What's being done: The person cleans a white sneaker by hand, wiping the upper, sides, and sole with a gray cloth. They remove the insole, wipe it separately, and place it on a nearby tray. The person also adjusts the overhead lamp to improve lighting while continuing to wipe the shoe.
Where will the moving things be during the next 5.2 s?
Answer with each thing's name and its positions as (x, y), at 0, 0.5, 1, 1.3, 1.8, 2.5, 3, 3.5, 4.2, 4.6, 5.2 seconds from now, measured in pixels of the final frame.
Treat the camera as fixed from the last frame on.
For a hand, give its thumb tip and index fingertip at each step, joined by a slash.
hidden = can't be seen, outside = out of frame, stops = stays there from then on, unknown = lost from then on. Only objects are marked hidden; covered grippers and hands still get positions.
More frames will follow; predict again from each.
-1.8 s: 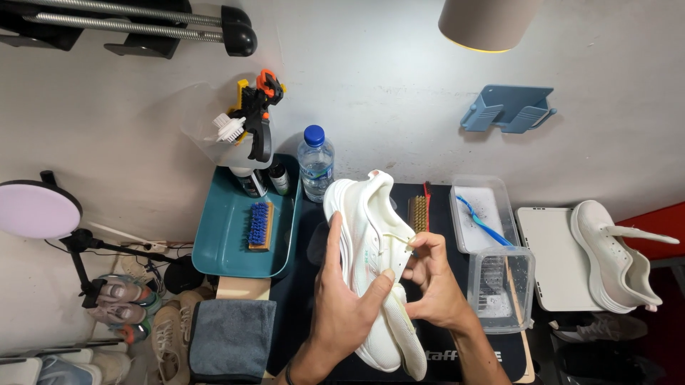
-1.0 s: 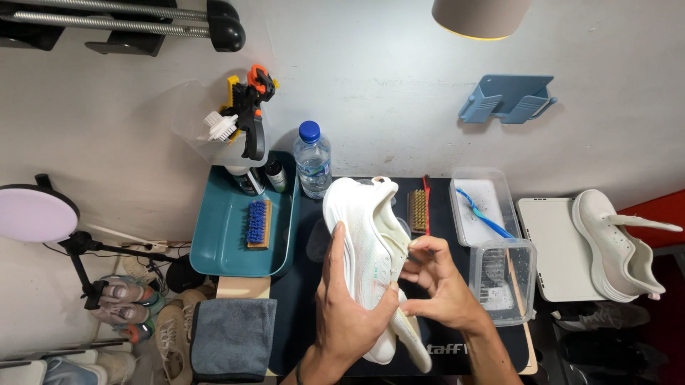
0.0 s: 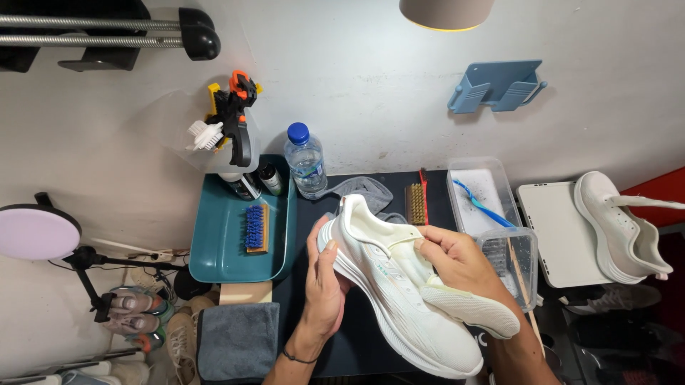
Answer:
white sneaker: (398, 291) (398, 298) (402, 300) (407, 299) (412, 297) (398, 277) (395, 255) (394, 257) (398, 247) (386, 247) (359, 250)
left hand: (331, 243)/(327, 216) (342, 240)/(352, 217) (366, 236)/(372, 219) (360, 237)/(372, 223) (363, 228)/(370, 213) (350, 208)/(365, 188) (354, 186)/(364, 167) (351, 192)/(358, 173) (374, 212)/(327, 150) (377, 228)/(319, 160) (367, 272)/(315, 208)
right hand: (417, 242)/(393, 244) (426, 259)/(403, 245) (420, 266)/(409, 243) (428, 255)/(414, 236) (434, 254)/(414, 235) (431, 230)/(407, 216) (433, 209)/(413, 195) (433, 217)/(412, 200) (435, 226)/(422, 195) (442, 234)/(421, 216) (402, 265)/(395, 260)

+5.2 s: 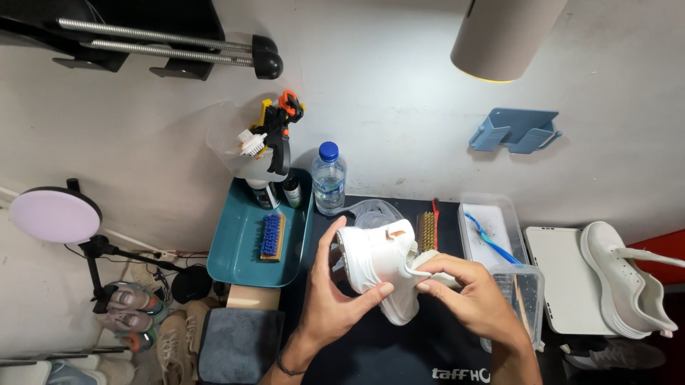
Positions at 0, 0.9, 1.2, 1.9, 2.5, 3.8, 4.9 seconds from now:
white sneaker: (380, 265) (373, 298) (380, 306) (390, 304) (397, 305) (392, 283) (405, 272)
left hand: (387, 286)/(343, 220) (375, 330)/(326, 294) (371, 380)/(338, 318) (364, 302)/(360, 295) (362, 239)/(384, 274) (353, 259)/(357, 249) (317, 263)/(367, 257)
right hand: (419, 285)/(412, 279) (437, 264)/(434, 255) (430, 247)/(421, 238) (407, 242)/(407, 243) (456, 250)/(420, 285) (441, 297)/(402, 281) (470, 243)/(446, 228)

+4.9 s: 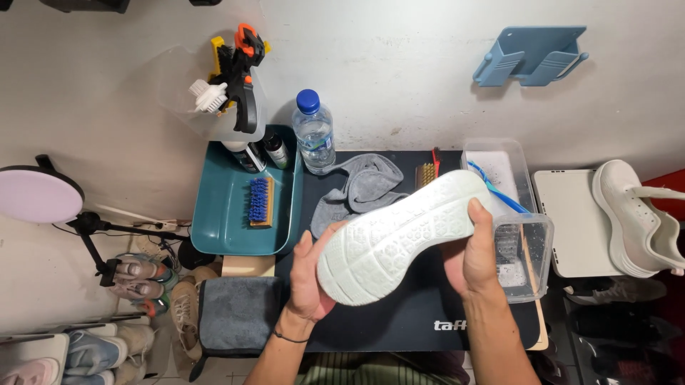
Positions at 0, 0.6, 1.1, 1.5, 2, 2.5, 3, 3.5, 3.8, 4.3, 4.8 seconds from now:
white sneaker: (401, 235) (384, 225) (389, 215) (389, 214) (388, 216) (392, 217) (393, 217) (390, 223) (389, 226) (383, 248) (380, 261)
left hand: (303, 233)/(360, 222) (366, 239)/(355, 210) (371, 228)/(365, 199) (366, 230)/(362, 198) (370, 234)/(359, 199) (369, 240)/(363, 202) (378, 257)/(366, 206) (376, 261)/(363, 215) (376, 267)/(361, 223) (366, 285)/(357, 242) (358, 297)/(353, 251)
right hand: (473, 199)/(447, 183) (429, 182)/(413, 165) (411, 249)/(410, 215) (415, 245)/(409, 214) (420, 236)/(407, 214) (400, 248)/(414, 216) (396, 255)/(415, 220) (397, 261)/(411, 230) (395, 269)/(410, 236) (396, 287)/(405, 258) (418, 285)/(417, 271)

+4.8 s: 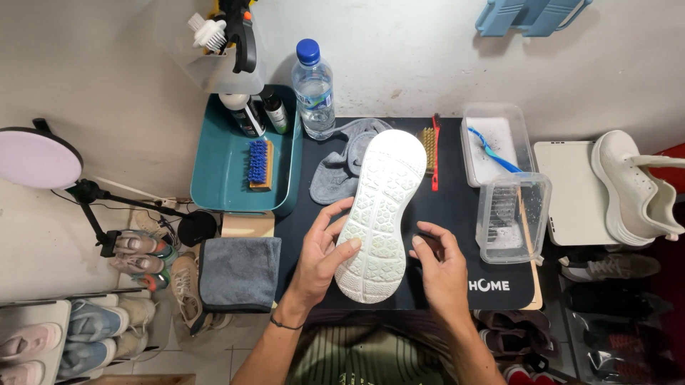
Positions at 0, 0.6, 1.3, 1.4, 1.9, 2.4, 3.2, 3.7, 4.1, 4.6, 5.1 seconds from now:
white sneaker: (380, 216) (390, 250) (391, 257) (388, 258) (385, 254) (404, 256) (383, 248) stops
gray microfiber cloth: (340, 166) (340, 166) (340, 166) (340, 166) (340, 166) (340, 166) (340, 166) (340, 166) (340, 166) (375, 154) (381, 144)
clear plastic container with wooden stick: (512, 218) (512, 218) (512, 218) (512, 218) (512, 218) (512, 218) (527, 214) (536, 231) (528, 234) stops
left hand: (359, 241)/(354, 201) (356, 260)/(368, 226) (348, 283)/(383, 283) (352, 287)/(384, 285) (346, 278)/(332, 262) (380, 261)/(379, 229) (491, 257)/(502, 241) (506, 274)/(515, 256) (455, 217)/(468, 203) (366, 150)/(358, 147) (356, 48)/(366, 32)
right hand: (418, 238)/(417, 226) (413, 251)/(409, 233) (472, 231)/(420, 221) (459, 240)/(416, 222) (445, 206)/(423, 229) (440, 218)/(426, 228) (491, 233)/(569, 217) (494, 250)/(572, 230) (495, 223)/(494, 227) (394, 153)/(391, 131) (396, 127)/(400, 119)

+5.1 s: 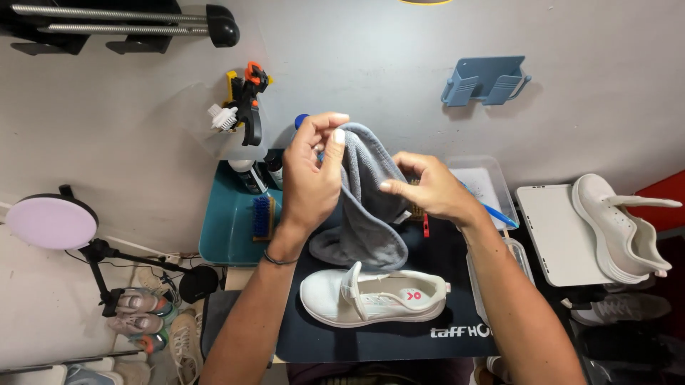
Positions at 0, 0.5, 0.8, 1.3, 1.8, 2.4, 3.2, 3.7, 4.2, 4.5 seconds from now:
gray microfiber cloth: (364, 203) (357, 182) (358, 185) (375, 181) (375, 173) (376, 182) (377, 180) (378, 194) (375, 193) (337, 204)
left hand: (337, 131)/(344, 119) (301, 144)/(304, 132) (286, 142)/(290, 142) (303, 148)/(307, 159) (342, 139)/(346, 146) (380, 157)/(375, 127) (368, 164)/(330, 139) (352, 180)/(349, 159) (338, 202)/(338, 185) (282, 188)/(280, 178)
right hand: (378, 187)/(381, 180) (413, 163)/(405, 174) (429, 157)/(428, 159) (445, 137)/(448, 151) (414, 146)/(408, 129) (392, 152)/(384, 115) (400, 153)/(390, 146) (395, 187)/(415, 152) (404, 188)/(400, 172) (364, 163)/(366, 147)

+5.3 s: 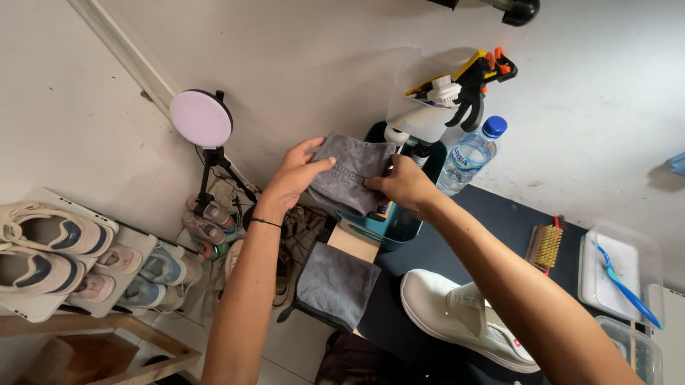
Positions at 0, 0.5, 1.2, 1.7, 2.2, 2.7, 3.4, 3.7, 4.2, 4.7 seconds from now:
white sneaker: (466, 319) (466, 319) (466, 319) (466, 319) (473, 319) (478, 290) (484, 258) (473, 259) (482, 259) (474, 264)
wooden brush with yellow bristles: (545, 247) (545, 247) (545, 247) (545, 247) (545, 247) (545, 247) (545, 247) (556, 240) (564, 226) (576, 225)
red toothbrush: (554, 227) (554, 227) (554, 227) (554, 227) (554, 227) (554, 227) (554, 227) (572, 232) (576, 229) (583, 248)
left hand: (332, 160)/(319, 139) (350, 158)/(341, 148) (351, 147)/(354, 147) (482, 237)/(495, 225) (450, 336)/(479, 278) (506, 261)/(498, 223) (540, 194)/(533, 191) (525, 192)/(527, 196) (520, 188)/(522, 189) (490, 197)/(514, 197)
right hand: (356, 178)/(373, 173) (377, 182)/(393, 165) (424, 191)/(422, 193) (556, 254)/(547, 237) (528, 358)/(549, 309) (551, 332)/(503, 318) (540, 275)/(565, 263) (539, 259)/(576, 242) (541, 243)/(579, 229) (537, 275)/(558, 256)

